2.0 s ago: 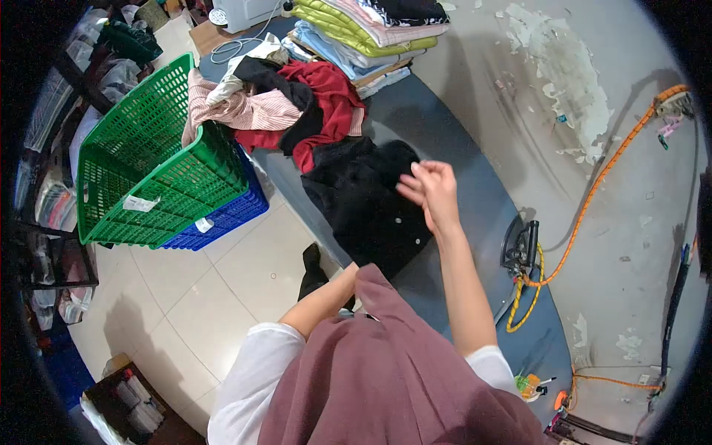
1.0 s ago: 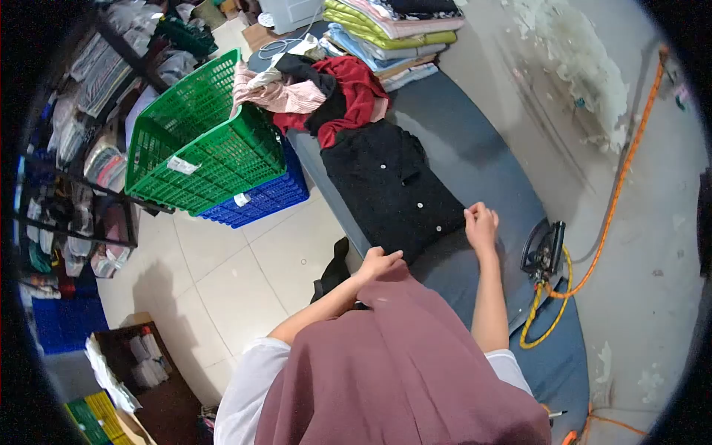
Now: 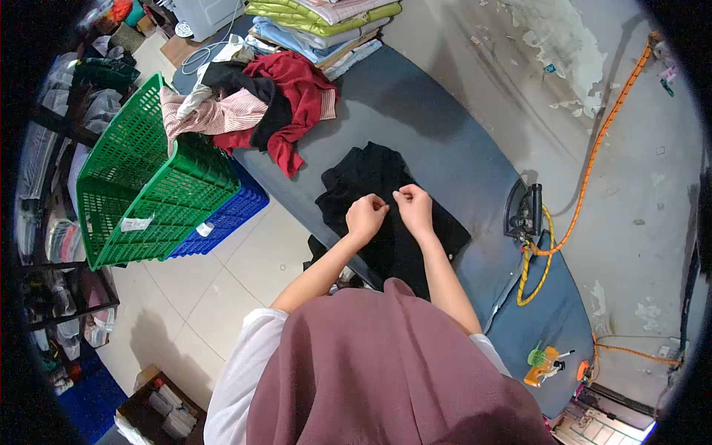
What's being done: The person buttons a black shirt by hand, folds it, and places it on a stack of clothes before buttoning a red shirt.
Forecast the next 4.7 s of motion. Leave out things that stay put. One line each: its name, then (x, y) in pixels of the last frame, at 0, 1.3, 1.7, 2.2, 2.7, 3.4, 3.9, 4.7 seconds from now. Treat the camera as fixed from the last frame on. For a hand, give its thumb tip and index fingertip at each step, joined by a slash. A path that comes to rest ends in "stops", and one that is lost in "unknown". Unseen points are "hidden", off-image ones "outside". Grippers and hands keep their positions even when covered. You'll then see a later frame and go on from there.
left hand: (387, 207)/(380, 206) (382, 204)/(379, 207) (381, 207)/(379, 208) (377, 206)/(373, 196) (372, 205)/(367, 198) (382, 206)/(378, 203) (387, 201)/(388, 197) (341, 152)/(332, 147)
right hand: (396, 192)/(401, 192) (388, 209)/(388, 208) (388, 208)/(391, 206) (388, 208)/(389, 209) (387, 211)/(386, 213) (391, 206)/(392, 210) (391, 201)/(391, 205) (430, 230)/(445, 215)

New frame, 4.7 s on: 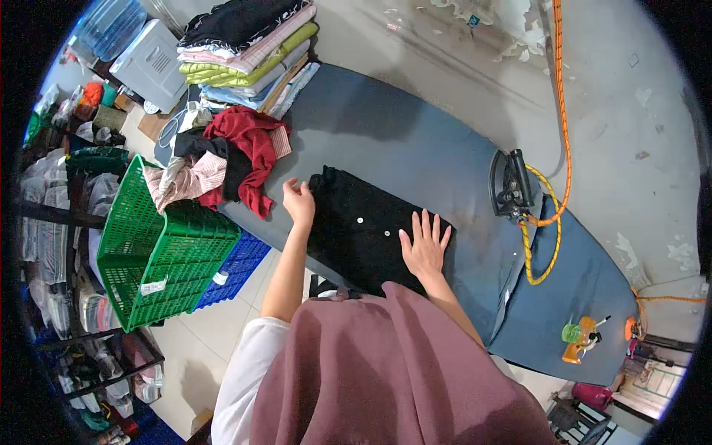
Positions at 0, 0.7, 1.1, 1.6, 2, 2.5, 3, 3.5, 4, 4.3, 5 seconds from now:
black buttoned shirt: (373, 228) (376, 231) (321, 258) (293, 212) (240, 96) (251, 17) (257, 24) (249, 24) (234, 22) (237, 19) (239, 33)
left hand: (303, 183)/(295, 180) (366, 229)/(352, 211) (294, 248)/(325, 236) (263, 226)/(288, 220) (202, 89)/(229, 78) (168, 32)/(189, 15) (181, 41)/(181, 44) (204, 33)/(201, 26) (174, 30)/(180, 31) (188, 24)/(190, 17) (182, 30)/(181, 39)
right hand: (403, 233)/(418, 213) (421, 251)/(422, 251) (323, 332)/(318, 329) (313, 243)/(344, 191) (230, 127)/(227, 121) outside outside (235, 22)/(255, 2) (227, 23)/(248, 6) outside (205, 10)/(210, 5)

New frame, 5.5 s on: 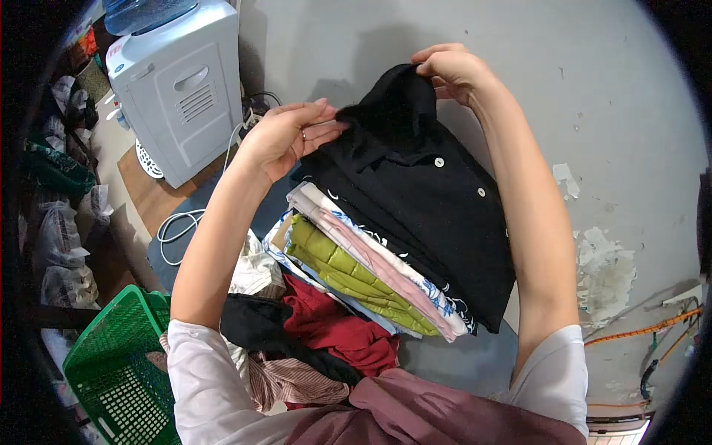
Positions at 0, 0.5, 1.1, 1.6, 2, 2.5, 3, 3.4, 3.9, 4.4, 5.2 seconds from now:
black buttoned shirt: (425, 191) (425, 191) (418, 192) (416, 219) (421, 220) (413, 221) (440, 193) stops
red buttoned shirt: (339, 332) (339, 332) (339, 332) (339, 332) (339, 332) (339, 332) (339, 332) (332, 327) (475, 389) (434, 405) (461, 389)
black garment with white tag: (267, 330) (267, 330) (267, 330) (267, 330) (267, 330) (267, 330) (267, 330) (300, 349) (294, 344) (323, 350) (323, 350)
left hand: (325, 97)/(329, 107) (362, 104)/(348, 93) (326, 104)/(335, 77) (317, 106)/(323, 82) (308, 107)/(327, 108) (375, 143)/(369, 122) (250, 274)/(242, 253) (264, 352)/(276, 315) (238, 346)/(234, 329) (379, 404)/(380, 387) (451, 409)/(446, 408)
right hand: (420, 69)/(411, 59) (415, 73)/(410, 73) (397, 91)/(401, 89) (381, 156)/(388, 137) (384, 144)/(397, 136) (413, 175)/(417, 137) (399, 332)/(400, 314) (374, 364)/(378, 350) (561, 406)/(555, 403) (516, 424)/(510, 424) (503, 422)/(513, 412)

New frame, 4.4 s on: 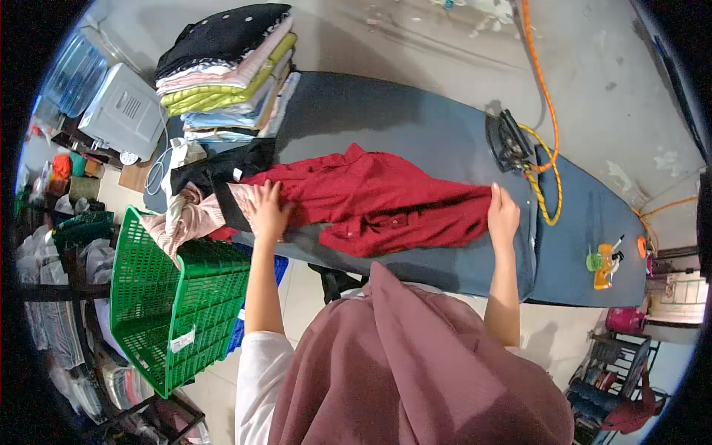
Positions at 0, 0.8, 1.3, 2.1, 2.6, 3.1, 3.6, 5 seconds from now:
red buttoned shirt: (378, 202) (409, 171) (406, 118) (407, 208) (411, 209) (407, 215) (416, 223) (435, 227)
left hand: (291, 205)/(277, 182) (349, 172)/(344, 174) (289, 5)/outside (337, 281)/(331, 274) (352, 252)/(327, 223) (349, 275)/(325, 234) (305, 235)/(298, 226) (388, 294)/(381, 301)
right hand: (496, 187)/(495, 195) (479, 193)/(488, 176) (552, 118)/(550, 113) (531, 254)/(530, 250) (467, 193)/(486, 188) (516, 200)/(513, 197) (535, 296)/(534, 295) (463, 163)/(461, 166)

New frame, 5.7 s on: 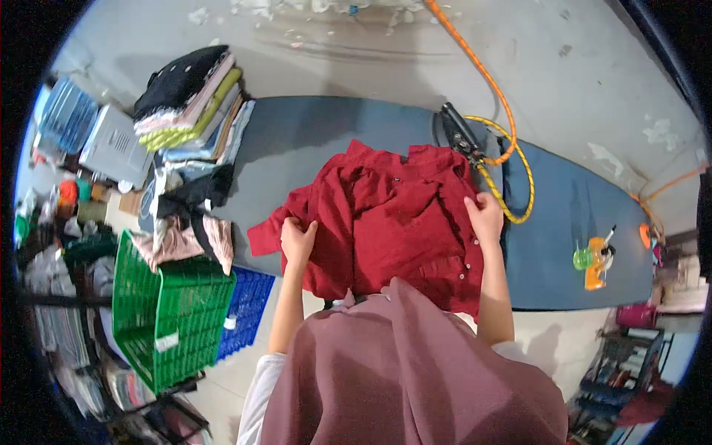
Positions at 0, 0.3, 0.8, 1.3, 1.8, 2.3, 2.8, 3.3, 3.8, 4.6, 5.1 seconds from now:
red buttoned shirt: (389, 222) (392, 222) (386, 225) (383, 221) (392, 210) (384, 226) (381, 234) (385, 230) (381, 231) (364, 238) (338, 228)
left hand: (312, 222)/(299, 223) (311, 210)/(303, 212) (305, 208)/(302, 208) (315, 191)/(310, 192) (337, 165)/(329, 166) (377, 228)/(367, 222) (375, 243)/(365, 228) (376, 243)/(373, 221) (380, 242)/(377, 223) (377, 242)/(378, 232) (329, 234)/(330, 216)
right hand: (467, 200)/(478, 198) (478, 228)/(487, 225) (416, 273)/(418, 269) (394, 227)/(398, 224) (394, 233)/(401, 231) (394, 233)/(402, 238) (382, 242)/(387, 244) (385, 239)/(387, 241) (387, 236)/(385, 243) (384, 248)/(388, 244) (353, 238)/(355, 241)

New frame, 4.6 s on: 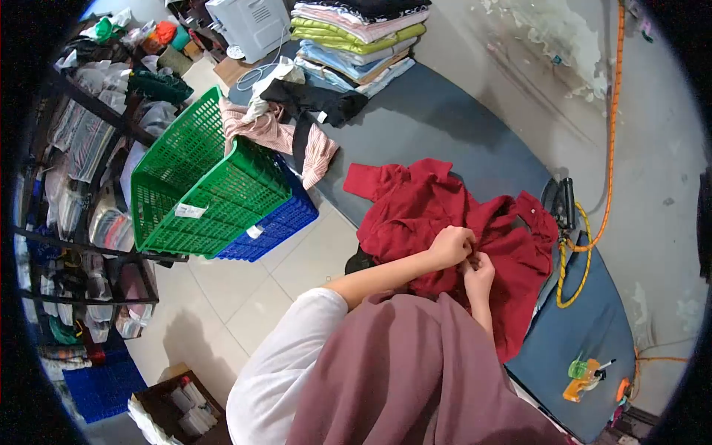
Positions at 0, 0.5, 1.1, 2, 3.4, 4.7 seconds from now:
red buttoned shirt: (456, 239) (447, 217) (459, 240) (471, 240) (432, 214) (467, 193)
pink striped garment: (273, 133) (273, 133) (277, 97) (316, 71) stops
left hand: (468, 249)/(472, 242) (439, 217)/(446, 203) (288, 82)/(278, 90) (490, 180)/(486, 194) (337, 94)/(353, 75) (392, 182)/(378, 160)
right hand: (465, 258)/(469, 257) (453, 233)/(452, 237) (444, 254)/(446, 261) (521, 227)/(522, 222) (571, 289)/(570, 300) (514, 266)/(528, 276)

